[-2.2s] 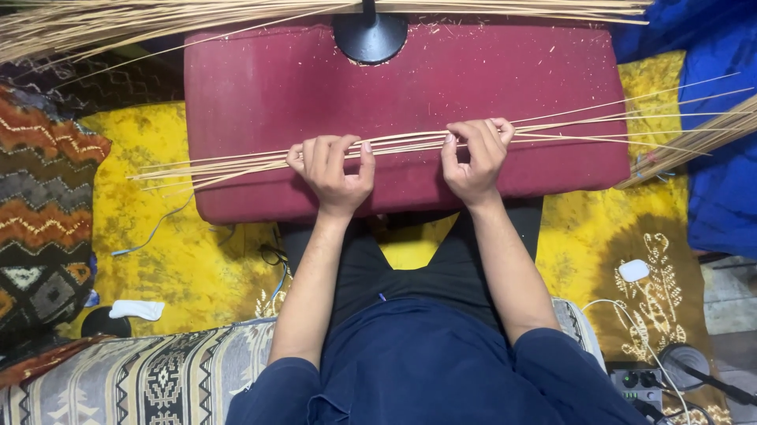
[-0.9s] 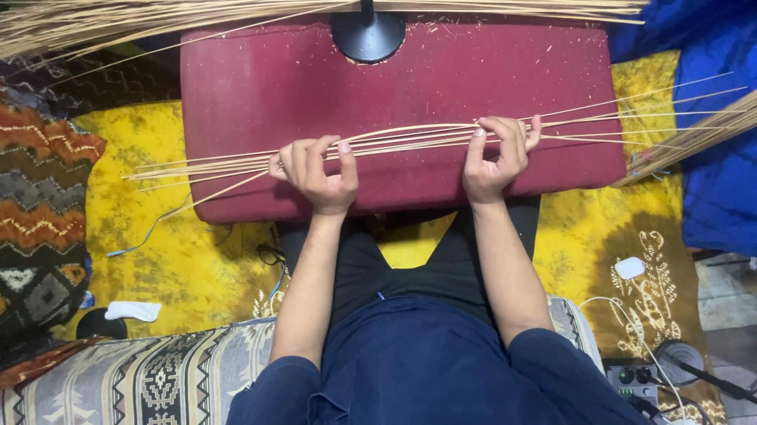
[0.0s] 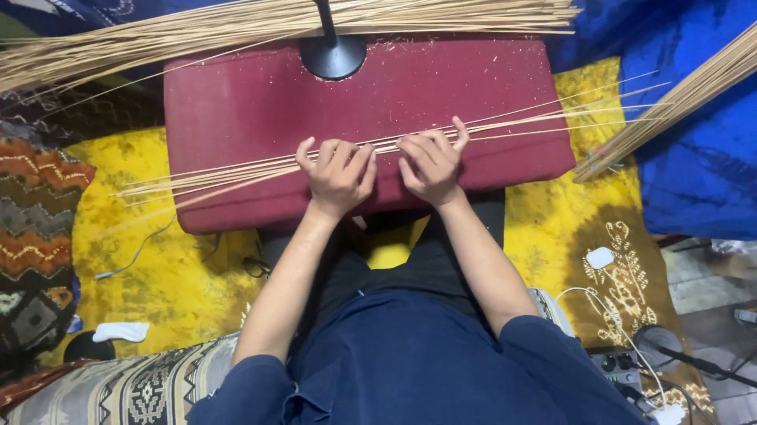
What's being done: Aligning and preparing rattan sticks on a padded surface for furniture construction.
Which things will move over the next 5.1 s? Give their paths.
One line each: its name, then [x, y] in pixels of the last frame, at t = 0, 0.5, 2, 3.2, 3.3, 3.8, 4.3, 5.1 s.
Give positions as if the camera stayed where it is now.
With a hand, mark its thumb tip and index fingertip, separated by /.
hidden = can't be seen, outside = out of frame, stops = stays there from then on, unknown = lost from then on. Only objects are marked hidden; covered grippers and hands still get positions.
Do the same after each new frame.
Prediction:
small bundle of rattan sticks: [386, 145] [395, 146] [398, 151] [400, 148] [402, 147] [403, 149] [397, 151] [395, 152]
left hand: [374, 150]/[372, 147] [356, 156]/[350, 160] [365, 163]/[358, 164] [352, 161]/[348, 165] [348, 159]/[345, 164] [347, 155]/[344, 158] [361, 161]/[361, 163] [363, 164]/[366, 163]
right hand: [400, 148]/[397, 145] [454, 144]/[450, 140] [459, 153]/[452, 152] [494, 135]/[487, 136] [502, 132]/[496, 131] [534, 135]/[545, 131] [526, 136]/[537, 133] [492, 149]/[521, 135]

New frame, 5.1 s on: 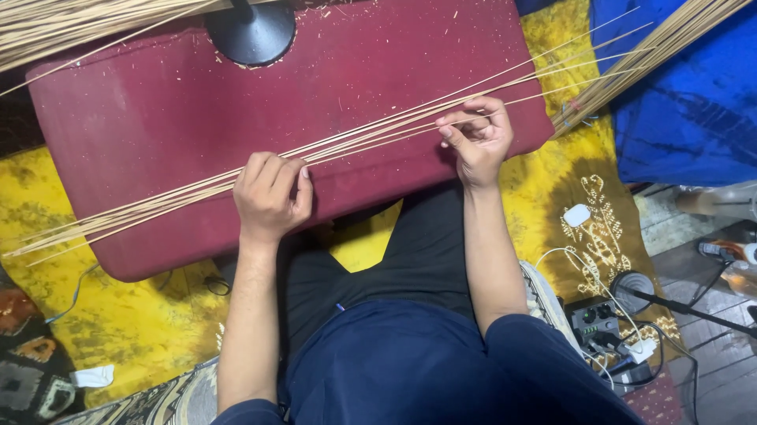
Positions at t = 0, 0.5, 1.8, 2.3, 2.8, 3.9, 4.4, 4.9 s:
right hand: [443, 124]/[473, 103] [443, 121]/[473, 102] [445, 115]/[464, 104] [456, 111]/[480, 100] [481, 106]/[501, 99] [467, 107]/[465, 103] [493, 100]/[485, 98] [451, 111]/[440, 117]

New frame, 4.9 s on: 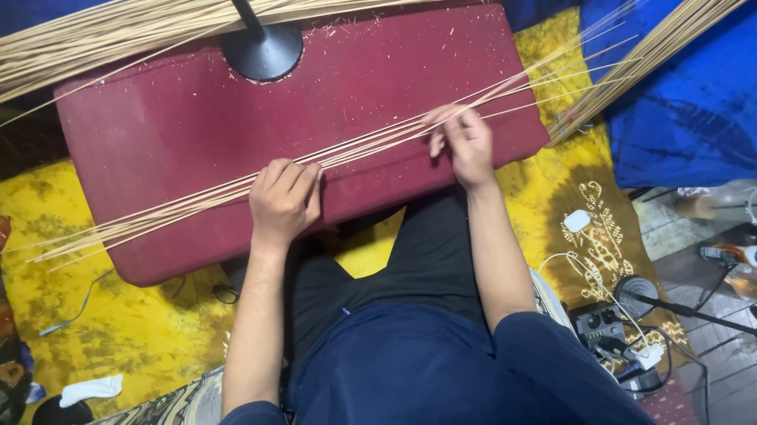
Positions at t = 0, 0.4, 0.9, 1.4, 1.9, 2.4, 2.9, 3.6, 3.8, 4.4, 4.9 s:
right hand: [451, 115]/[440, 121] [464, 109]/[453, 116] [453, 112]/[441, 118] [464, 108]/[456, 111] [456, 115]/[445, 119] [452, 118]/[441, 128] [456, 116]/[441, 122] [447, 122]/[432, 131] [447, 122]/[431, 126] [438, 131]/[424, 139] [454, 121]/[436, 130]

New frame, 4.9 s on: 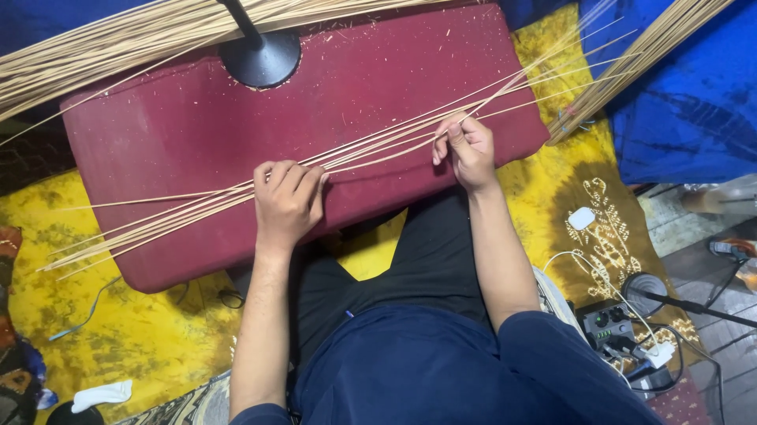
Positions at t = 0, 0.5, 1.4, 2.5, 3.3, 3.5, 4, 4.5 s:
single thin rattan stick: [378, 159] [378, 152] [377, 157] [394, 149] hidden hidden hidden [429, 128]
left hand: [323, 171]/[323, 169] [322, 171]/[321, 170] [325, 173]/[321, 171] [327, 173]/[317, 172] [317, 170]/[307, 168] stops
right hand: [453, 122]/[436, 131] [446, 125]/[431, 130] [438, 131]/[426, 107] [424, 143]/[440, 94] [432, 132]/[457, 91] [433, 130]/[454, 94] [444, 127]/[513, 74] [455, 125]/[504, 74]

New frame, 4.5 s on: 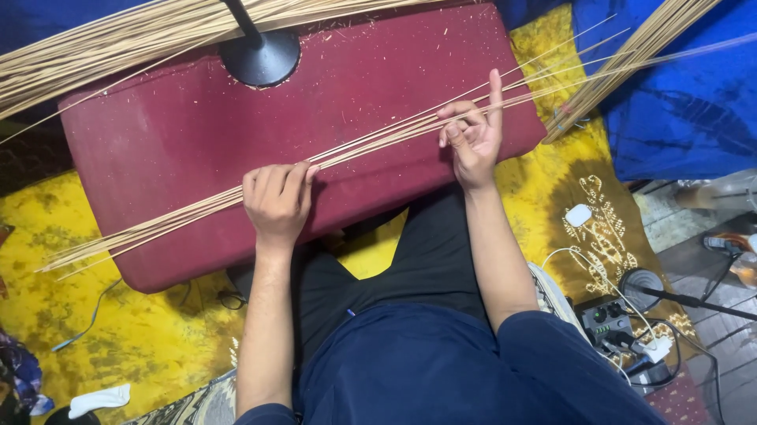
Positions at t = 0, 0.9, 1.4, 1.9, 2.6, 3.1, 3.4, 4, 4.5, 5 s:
small bundle of rattan sticks: [337, 153] [338, 152] [338, 153] [334, 152] [333, 153] [331, 153] [314, 164] [298, 168] stops
single thin rattan stick: [426, 128] [456, 137] [455, 136] [453, 137] [449, 125] hidden hidden hidden hidden hidden
left hand: [311, 162]/[305, 162] [307, 162]/[312, 164] [309, 166]/[314, 167] [312, 166]/[313, 172] [311, 167]/[310, 174] [276, 176]/[278, 178] [237, 197]/[237, 198] [203, 212]/[201, 208] [211, 209]/[205, 199] [220, 207]/[200, 188]
right hand: [451, 125]/[499, 74] [447, 141]/[444, 134] [452, 137]/[454, 130] [452, 136]/[458, 137] [450, 121]/[455, 123] [436, 111]/[443, 114] [440, 107]/[449, 111] [450, 88]/[458, 86] [418, 109]/[420, 108] [377, 143]/[370, 120]

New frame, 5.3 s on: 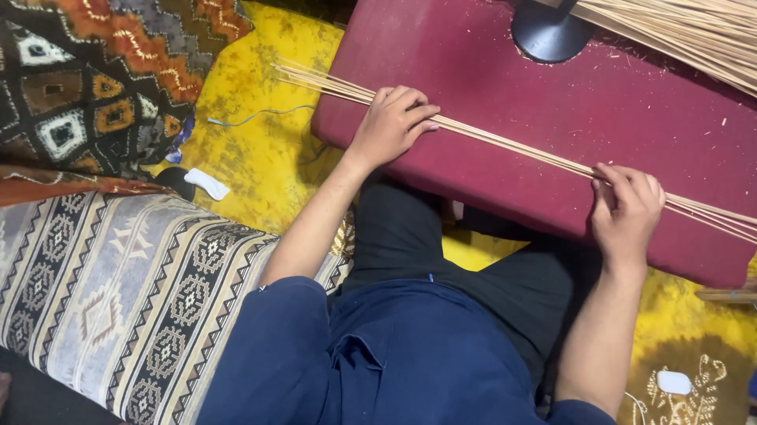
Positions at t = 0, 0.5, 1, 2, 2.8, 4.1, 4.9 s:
small bundle of rattan sticks: [518, 146] [518, 152] [518, 152] [527, 157] [519, 166] [499, 153] [514, 164]
left hand: [435, 125]/[438, 110] [433, 122]/[431, 121] [432, 119]/[427, 118] [422, 123]/[424, 114] [416, 130]/[404, 126] [315, 79]/[299, 65] [272, 49]/[281, 57]
right hand: [595, 185]/[599, 169] [600, 187]/[592, 178] [593, 180]/[591, 179] [587, 180]/[588, 179] [594, 190]/[592, 193] [593, 195]/[603, 210] [592, 190]/[603, 204]

